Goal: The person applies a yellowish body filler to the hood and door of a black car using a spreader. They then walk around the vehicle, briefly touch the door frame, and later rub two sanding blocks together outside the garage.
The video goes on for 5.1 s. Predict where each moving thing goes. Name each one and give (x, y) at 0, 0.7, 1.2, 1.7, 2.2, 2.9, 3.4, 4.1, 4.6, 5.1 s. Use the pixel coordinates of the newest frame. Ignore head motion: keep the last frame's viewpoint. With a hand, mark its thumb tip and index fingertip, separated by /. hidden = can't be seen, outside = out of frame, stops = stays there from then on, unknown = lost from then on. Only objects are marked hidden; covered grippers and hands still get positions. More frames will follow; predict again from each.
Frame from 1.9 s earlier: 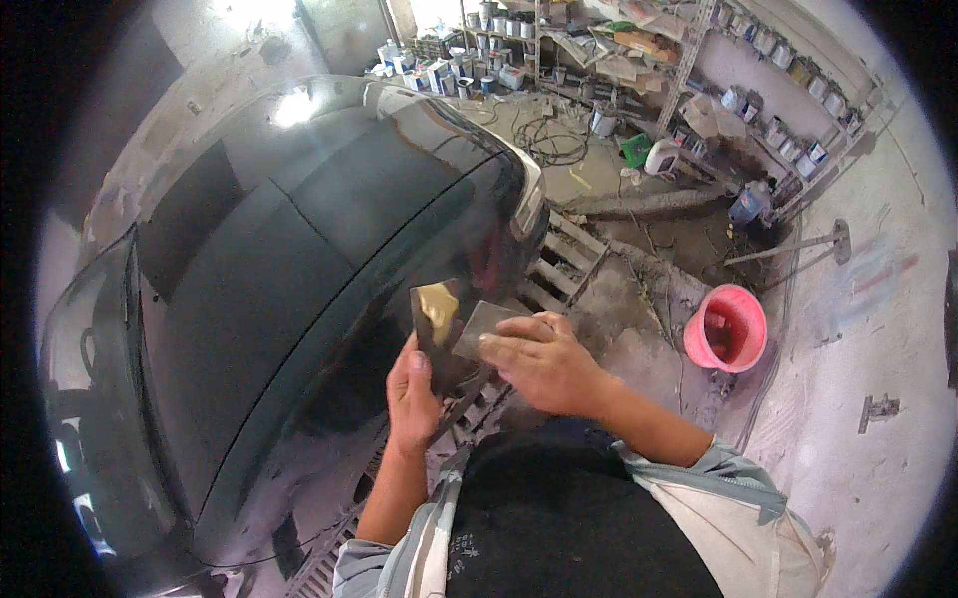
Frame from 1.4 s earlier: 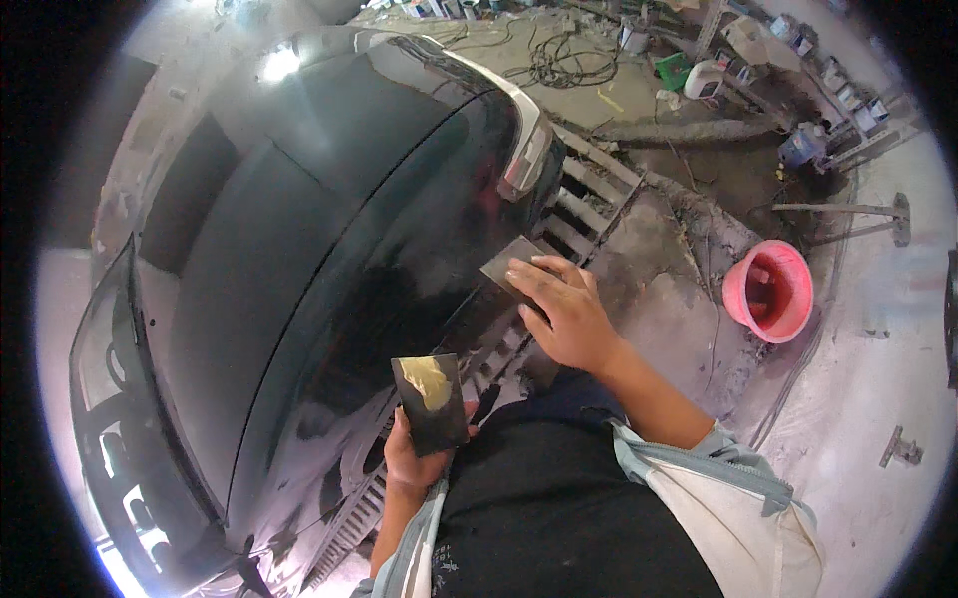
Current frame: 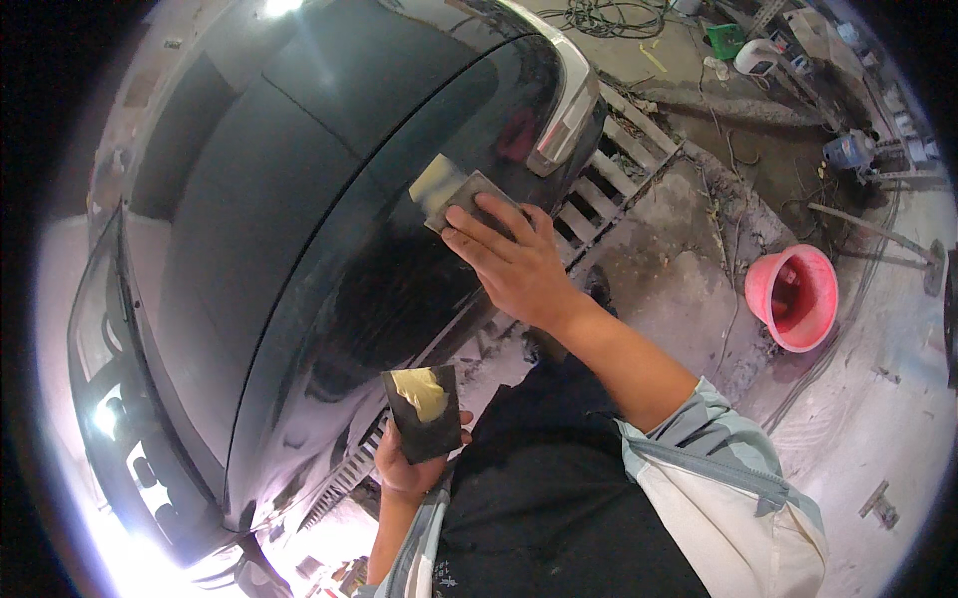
flat metal spreader: (472, 212) (467, 227) (455, 212) (455, 209) (474, 237) (471, 212) (482, 223) (454, 200) (455, 205) (469, 227)
right hand: (482, 259)/(449, 235) (473, 274)/(443, 252) (458, 265)/(414, 242) (455, 267)/(416, 240) (476, 282)/(444, 259) (477, 269)/(445, 231) (490, 271)/(463, 239) (461, 260)/(420, 226) (460, 268)/(425, 237) (473, 269)/(444, 253)

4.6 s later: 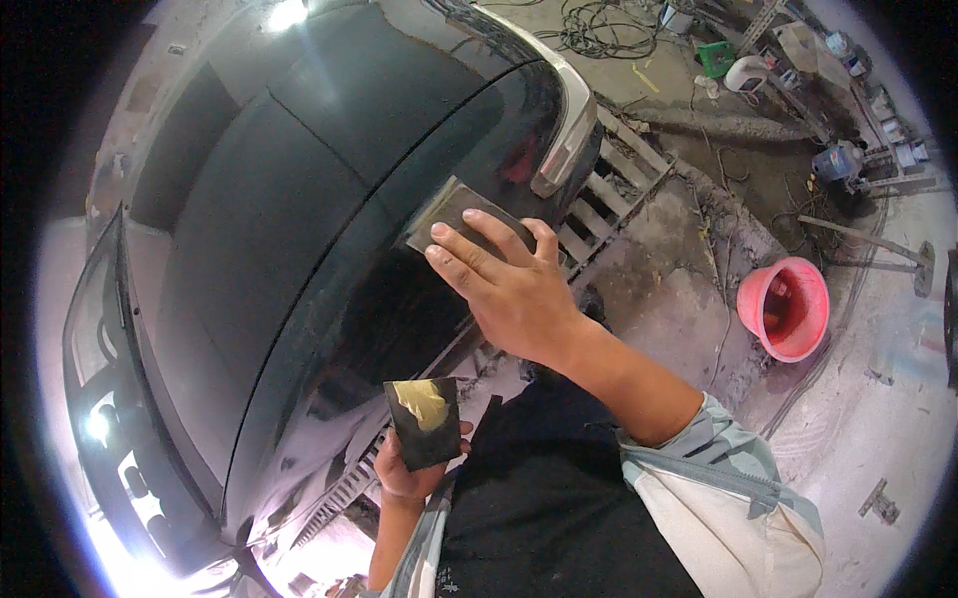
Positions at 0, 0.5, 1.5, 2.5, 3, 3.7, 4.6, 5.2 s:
metal plate holding yellow filler: (424, 423) (421, 422) (407, 363) (477, 425) (478, 428) (474, 430) (475, 437) (477, 437)
flat metal spreader: (467, 224) (477, 246) (452, 371) (485, 236) (492, 224) (489, 232) (461, 225) (469, 243)
left hand: (385, 430)/(427, 396) (381, 427)/(421, 391) (375, 390)/(411, 349) (442, 437)/(476, 404) (443, 441)/(478, 406) stops
right hand: (471, 285)/(438, 255) (480, 287)/(453, 270) (477, 426)/(450, 408) (487, 285)/(468, 264) (493, 274)/(475, 248) (494, 289)/(469, 263) (465, 282)/(429, 256) (468, 291)/(445, 277)

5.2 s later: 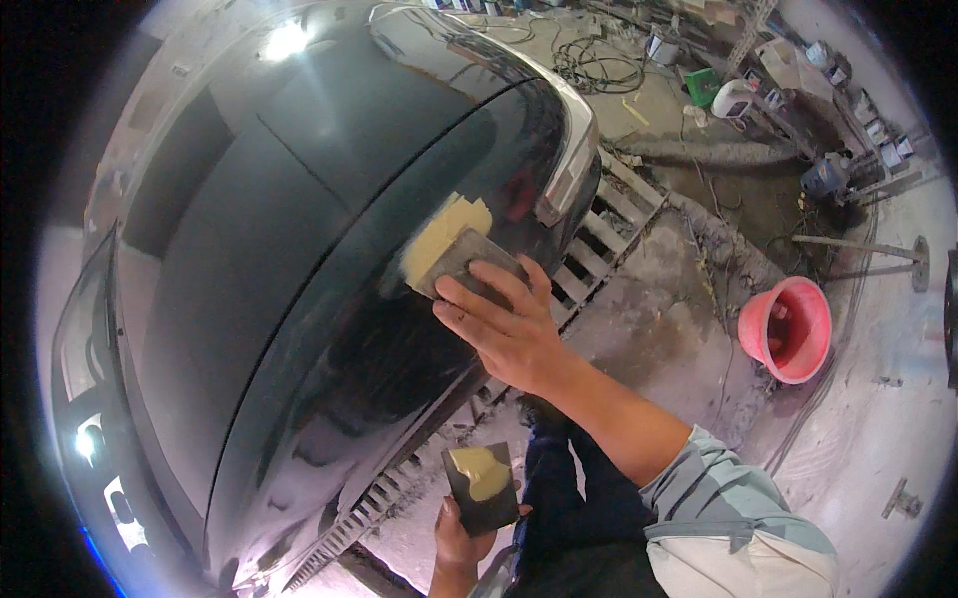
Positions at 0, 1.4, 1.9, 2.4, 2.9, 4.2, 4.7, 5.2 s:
metal plate holding yellow filler: (482, 487) (411, 411) (383, 457) (373, 446) (327, 455) (461, 571) (430, 510) (502, 499)
flat metal spreader: (469, 272) (483, 425) (492, 232) (443, 364) (618, 394) outside (600, 546) (679, 459)
left hand: (439, 498)/(480, 461) (419, 453)/(391, 404) (387, 493)/(354, 445) (380, 486)/(352, 437) (349, 511)/(293, 446) (410, 581)/(403, 546) (417, 535)/(401, 484) (479, 534)/(457, 481)
right hand: (469, 327)/(443, 310) (525, 475)/(504, 452) (475, 278)/(491, 230) (450, 422)/(443, 365) (622, 434)/(615, 363) (646, 545)/outside (643, 540)/(616, 420) (710, 489)/(777, 370)

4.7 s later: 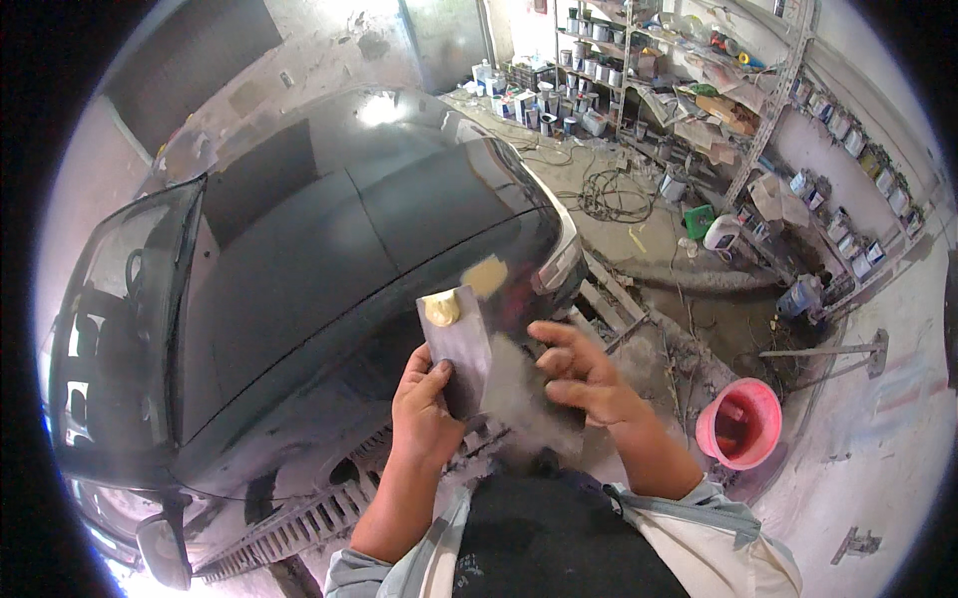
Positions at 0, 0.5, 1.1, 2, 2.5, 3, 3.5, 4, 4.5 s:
metal plate holding yellow filler: (457, 351) (489, 358) (425, 383) (441, 403) (461, 386) (483, 448) (497, 467) (509, 478) (511, 482)
flat metal spreader: (530, 395) (564, 335) (558, 364) (497, 403) (601, 335) (565, 325) (535, 286) (499, 274) (496, 271)
left hand: (446, 362)/(449, 337) (474, 371)/(471, 347) (416, 404)/(407, 376) (448, 436)/(439, 390) (458, 426)/(446, 382) (477, 474)/(470, 445) (485, 490)/(482, 465) (501, 497)/(498, 476) (503, 501)/(498, 480)
right hand: (551, 388)/(542, 323) (583, 361)/(605, 305) (575, 378)/(598, 327) (506, 432)/(488, 426) (604, 345)/(612, 309) (574, 332)/(579, 301) (560, 293)/(537, 274) (509, 288)/(493, 278) (503, 287)/(484, 278)

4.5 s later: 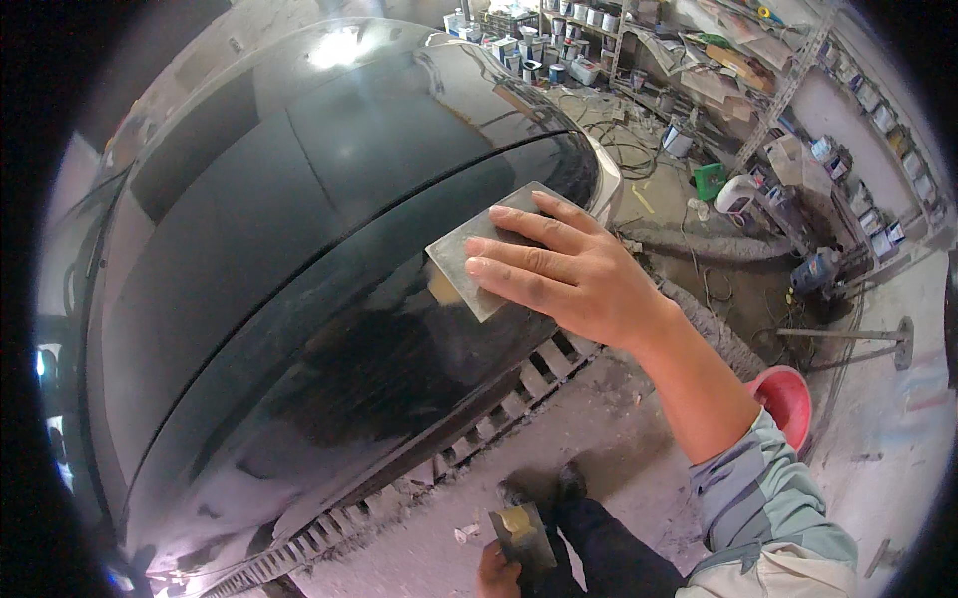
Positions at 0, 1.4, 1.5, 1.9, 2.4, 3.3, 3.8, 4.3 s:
metal plate holding yellow filler: (524, 540) (514, 538) (514, 539) (513, 536) (488, 515) (446, 486) (457, 500) (460, 498)
flat metal spreader: (501, 250) (488, 272) (488, 273) (491, 283) (499, 311) (529, 273) (485, 264) (481, 290)
left hand: (516, 565)/(506, 537) (510, 559)/(498, 535) (511, 558)/(499, 535) (511, 557)/(496, 532) (475, 541)/(467, 514) (431, 505)/(415, 460) (440, 514)/(429, 481) (446, 513)/(435, 481)
right hand: (516, 284)/(477, 267) (486, 323)/(458, 297) (486, 324)/(458, 299) (488, 332)/(466, 313) (504, 362)/(475, 343) (546, 308)/(507, 284) (484, 307)/(445, 286) (470, 348)/(442, 321)

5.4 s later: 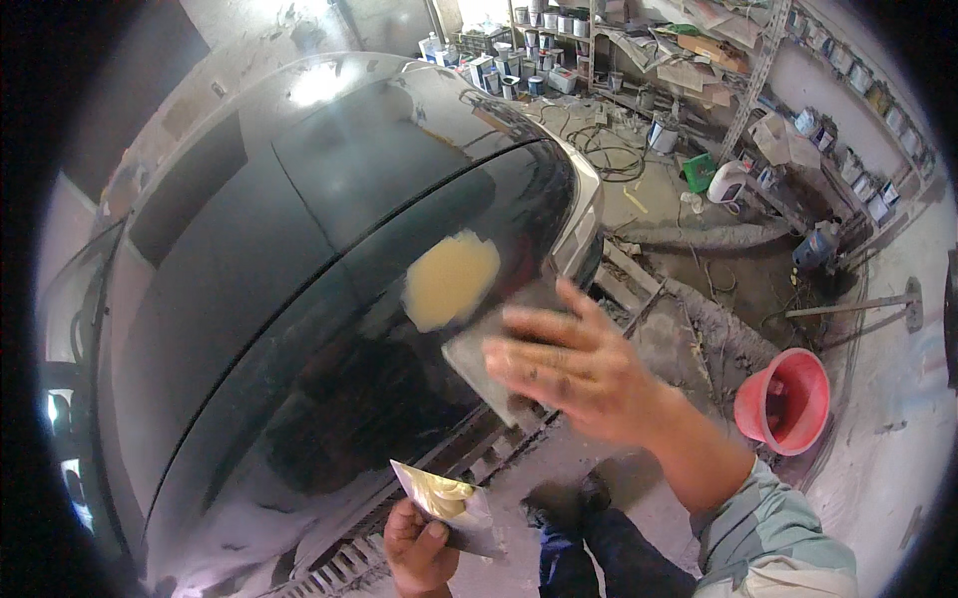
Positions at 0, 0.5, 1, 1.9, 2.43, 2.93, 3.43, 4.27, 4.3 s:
metal plate holding yellow filler: (449, 510) (467, 521) (475, 520) (484, 520) (484, 520) (479, 519) (473, 510) (505, 463) (499, 459)
flat metal spreader: (513, 347) (456, 283) (458, 288) (459, 303) (467, 320) (481, 343) (529, 509) (574, 435) (569, 447)
left hand: (433, 524)/(420, 489) (450, 536)/(438, 504) (457, 533)/(449, 504) (466, 532)/(459, 504) (465, 534)/(457, 505) (462, 531)/(454, 503) (466, 518)/(464, 481) (501, 493)/(472, 465) (495, 491)/(466, 463)
right hand: (529, 400)/(487, 377) (458, 338)/(413, 316) (458, 345)/(418, 323) (463, 360)/(432, 345) (472, 376)/(442, 362) (486, 402)/(456, 385) (558, 499)/(516, 496) (606, 489)/(606, 377) (607, 496)/(598, 394)

